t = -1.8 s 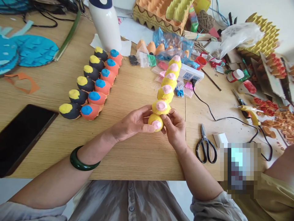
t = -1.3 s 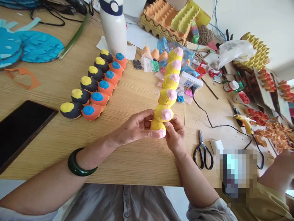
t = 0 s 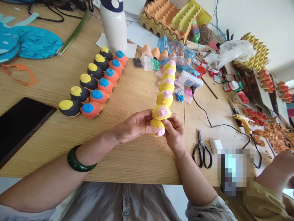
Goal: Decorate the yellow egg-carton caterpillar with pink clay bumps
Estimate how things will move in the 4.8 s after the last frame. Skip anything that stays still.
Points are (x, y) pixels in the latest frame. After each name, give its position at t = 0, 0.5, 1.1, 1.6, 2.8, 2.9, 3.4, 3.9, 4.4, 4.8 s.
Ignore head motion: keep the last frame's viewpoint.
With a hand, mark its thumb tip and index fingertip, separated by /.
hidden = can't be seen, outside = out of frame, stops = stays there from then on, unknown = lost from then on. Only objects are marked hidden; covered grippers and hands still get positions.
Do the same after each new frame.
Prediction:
left hand: (160, 130)/(167, 115) (159, 125)/(166, 114) (162, 133)/(165, 115) (162, 129)/(166, 116) (161, 131)/(166, 114) (162, 132)/(165, 113) (163, 140)/(167, 112) (163, 132)/(166, 114) (164, 134)/(167, 113) (164, 134)/(166, 114)

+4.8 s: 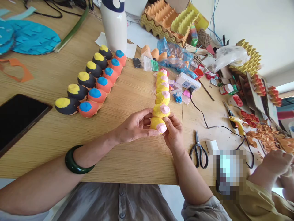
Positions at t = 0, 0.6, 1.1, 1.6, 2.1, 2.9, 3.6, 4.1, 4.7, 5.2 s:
yellow egg-carton caterpillar with pink clay bumps: (163, 93) (163, 93) (163, 94) (167, 93) (169, 94) (173, 94) (177, 93) (178, 93) stops
left hand: (163, 134)/(164, 114) (162, 130)/(165, 115) (162, 134)/(166, 113) (162, 136)/(164, 113) (161, 132)/(163, 113) (159, 133)/(160, 117) (159, 129)/(165, 117) (159, 132)/(164, 117) (157, 123)/(165, 115) (156, 123)/(165, 115)
right hand: (163, 116)/(162, 115) (163, 117)/(162, 115) (163, 116)/(162, 115) (162, 117)/(161, 116) (161, 118)/(160, 117) (158, 121)/(158, 121) (161, 121)/(161, 121) stops

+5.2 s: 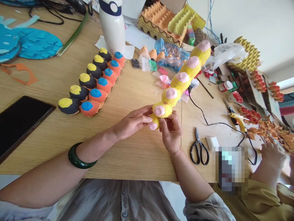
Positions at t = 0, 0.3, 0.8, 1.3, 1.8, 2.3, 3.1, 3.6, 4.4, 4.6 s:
yellow egg-carton caterpillar with pink clay bumps: (176, 88) (176, 88) (174, 88) (176, 88) (177, 89) (176, 89) (172, 90) (174, 91) (173, 93) (172, 94)
left hand: (154, 120)/(163, 111) (154, 123)/(165, 111) (157, 127)/(166, 113) (158, 129)/(168, 111) (154, 125)/(164, 114) (156, 128)/(160, 117) (158, 127)/(168, 109) (159, 126)/(166, 110) (158, 125)/(165, 111) (158, 126)/(163, 110)

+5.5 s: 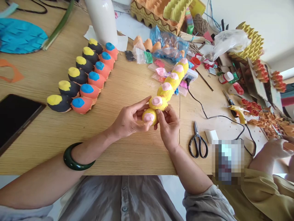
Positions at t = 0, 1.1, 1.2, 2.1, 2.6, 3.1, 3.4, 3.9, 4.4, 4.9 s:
yellow egg-carton caterpillar with pink clay bumps: (169, 86) (169, 87) (170, 86) (170, 87) (172, 87) (174, 87) (175, 87) (171, 87) (171, 85) (157, 86)
left hand: (155, 122)/(153, 96) (156, 123)/(157, 95) (154, 126)/(158, 95) (157, 122)/(155, 95) (156, 126)/(156, 95) (156, 124)/(158, 95) (156, 123)/(157, 96) (154, 124)/(157, 95) (154, 122)/(156, 93) (153, 105)/(154, 101)
right hand: (156, 109)/(158, 112) (159, 107)/(159, 109) (161, 107)/(160, 109) (161, 106)/(161, 110) (160, 107)/(162, 113) (160, 108)/(162, 113) (159, 109)/(161, 114) (158, 107)/(160, 110) (159, 106)/(159, 108) (161, 101)/(156, 110)

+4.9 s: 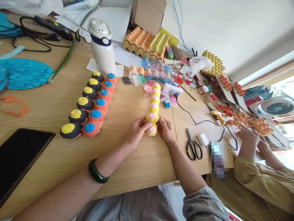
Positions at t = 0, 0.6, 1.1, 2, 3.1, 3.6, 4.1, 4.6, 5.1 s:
yellow egg-carton caterpillar with pink clay bumps: (154, 105) (154, 102) (153, 104) (156, 106) (149, 98) stops
left hand: (154, 121)/(153, 117) (152, 117)/(154, 118) (150, 117)/(152, 117) (156, 123)/(156, 123) (146, 128)/(149, 119) (146, 129)/(148, 121) (145, 129)/(146, 122) (144, 124)/(144, 122) (143, 126)/(148, 120)
right hand: (159, 117)/(155, 124) (162, 113)/(159, 121) (158, 113)/(159, 123) (165, 112)/(158, 119) (147, 125)/(147, 121) (147, 127)/(147, 122) (146, 127)/(147, 121) (146, 126)/(147, 121) (148, 125)/(149, 119)

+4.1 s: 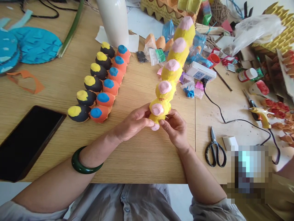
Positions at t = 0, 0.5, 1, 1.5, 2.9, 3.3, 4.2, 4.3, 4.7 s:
yellow egg-carton caterpillar with pink clay bumps: (169, 81) (168, 81) (167, 81) (168, 81) (165, 85) (170, 84) (173, 84) stops
left hand: (157, 124)/(160, 115) (157, 118)/(158, 116) (156, 121)/(162, 113) (161, 124)/(167, 109) (158, 125)/(161, 117) (159, 125)/(166, 114) (161, 123)/(168, 111) (162, 123)/(168, 113) (158, 123)/(168, 113)
right hand: (159, 122)/(161, 113) (159, 121)/(162, 113) (162, 119)/(164, 111) (165, 119)/(165, 109) (158, 121)/(159, 114) (159, 119)/(161, 115) (160, 119)/(162, 114) (158, 120)/(160, 115) (161, 118)/(163, 113)

